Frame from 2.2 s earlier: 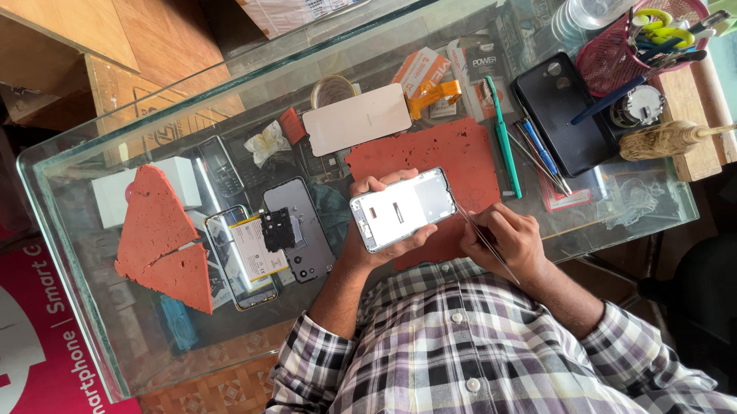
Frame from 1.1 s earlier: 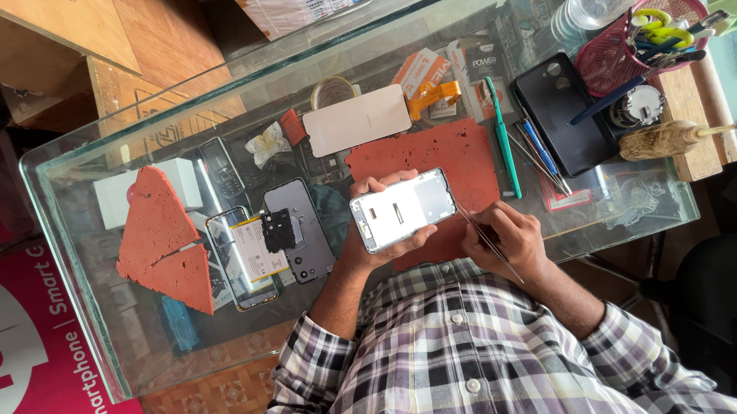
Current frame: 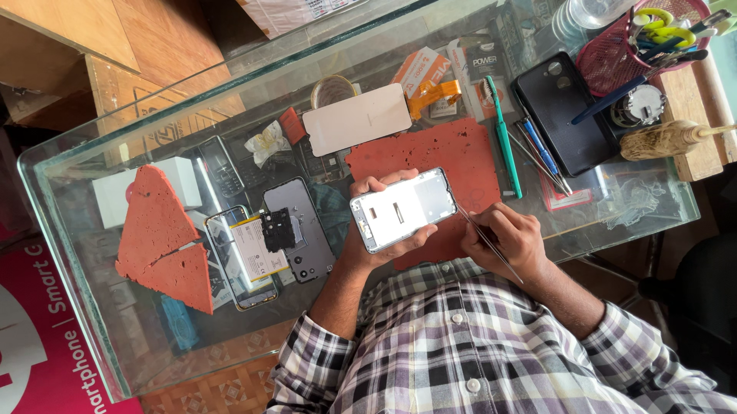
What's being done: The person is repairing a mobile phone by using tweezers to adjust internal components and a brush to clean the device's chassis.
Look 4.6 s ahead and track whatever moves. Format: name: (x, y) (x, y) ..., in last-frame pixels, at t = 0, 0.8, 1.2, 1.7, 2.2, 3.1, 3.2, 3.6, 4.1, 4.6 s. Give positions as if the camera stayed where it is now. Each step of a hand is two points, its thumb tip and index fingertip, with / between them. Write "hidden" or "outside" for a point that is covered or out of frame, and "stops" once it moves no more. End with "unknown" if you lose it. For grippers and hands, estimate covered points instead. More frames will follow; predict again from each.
metal tweezers: (489, 244) (487, 244) (487, 244) (488, 242) (513, 231) (508, 228) (508, 228) (508, 228) (506, 225) (505, 222)
left hand: (431, 231)/(388, 185) (432, 231)/(389, 184) (430, 231)/(389, 185) (431, 231)/(388, 184) (423, 227)/(405, 178) (420, 228)/(386, 175) stops

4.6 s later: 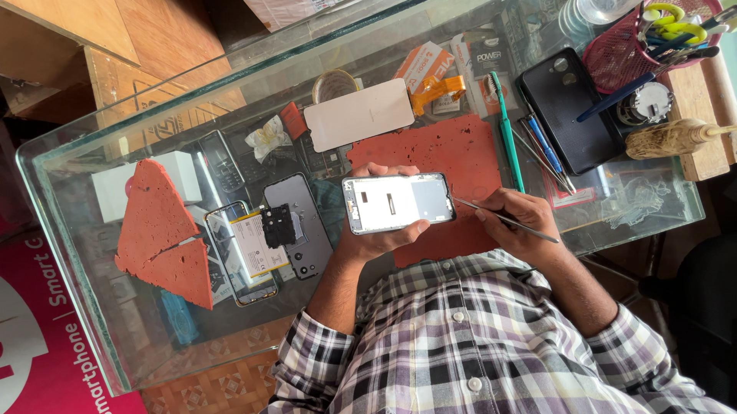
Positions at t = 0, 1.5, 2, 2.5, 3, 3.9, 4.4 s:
silver phone chassis: (398, 202) (410, 227) (405, 224) (400, 222) (390, 219) (382, 201) (400, 209)
metal tweezers: (507, 220) (475, 225) (483, 223) (512, 210) (524, 204) (504, 209) (492, 203)
left hand: (422, 224)/(387, 169) (441, 253)/(405, 204) (437, 248)/(398, 200) (430, 248)/(388, 197) (421, 250)/(372, 194) (411, 218)/(366, 175) (429, 234)/(392, 181)
right hand: (479, 214)/(481, 212) (458, 214)/(465, 210) (464, 210)/(468, 204) (492, 191)/(493, 191) (503, 190)/(492, 192) (490, 209)/(476, 199) (477, 196)/(479, 176)

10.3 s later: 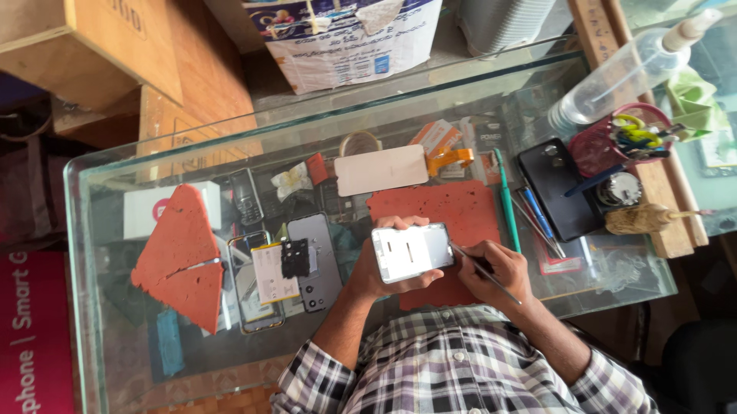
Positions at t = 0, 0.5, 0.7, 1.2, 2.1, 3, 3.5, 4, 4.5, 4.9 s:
left hand: (437, 278)/(405, 226) (429, 267)/(400, 217) (438, 275)/(410, 216) (440, 277)/(424, 217) (439, 278)/(416, 224) stops

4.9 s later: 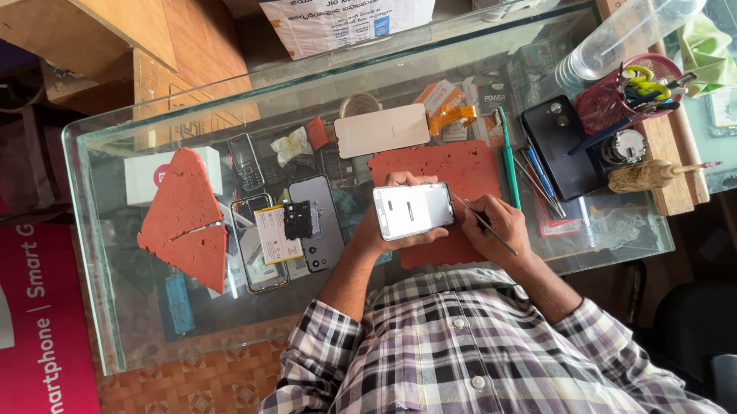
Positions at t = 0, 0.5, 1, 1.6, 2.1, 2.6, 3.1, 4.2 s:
metal tweezers: (485, 224) (487, 224) (490, 226) (488, 221) (491, 223) (494, 222) (552, 247) hidden
right hand: (467, 211)/(472, 207) (467, 213)/(470, 207) (470, 215)/(473, 210) (468, 212)/(473, 205) (472, 214)/(475, 209) (472, 215)/(478, 209) (528, 233)/(519, 223) (547, 233)/(552, 220)

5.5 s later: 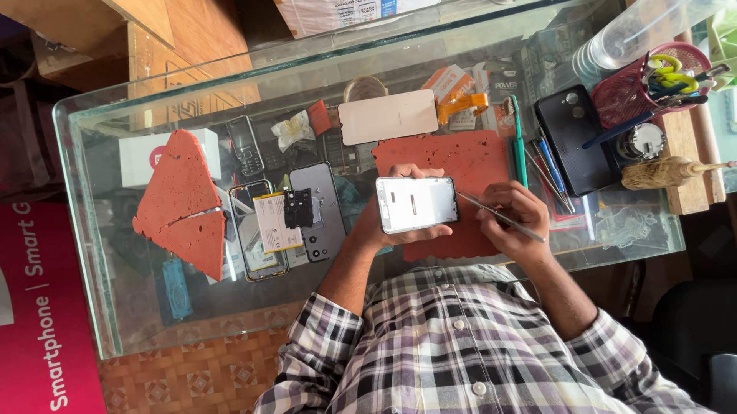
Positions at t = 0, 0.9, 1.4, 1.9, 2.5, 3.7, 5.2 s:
right hand: (485, 211)/(483, 204) (495, 216)/(500, 209) (493, 215)/(498, 209) (493, 214)/(496, 211) (494, 211)/(497, 210) (494, 207)/(497, 204) (475, 207)/(476, 194)

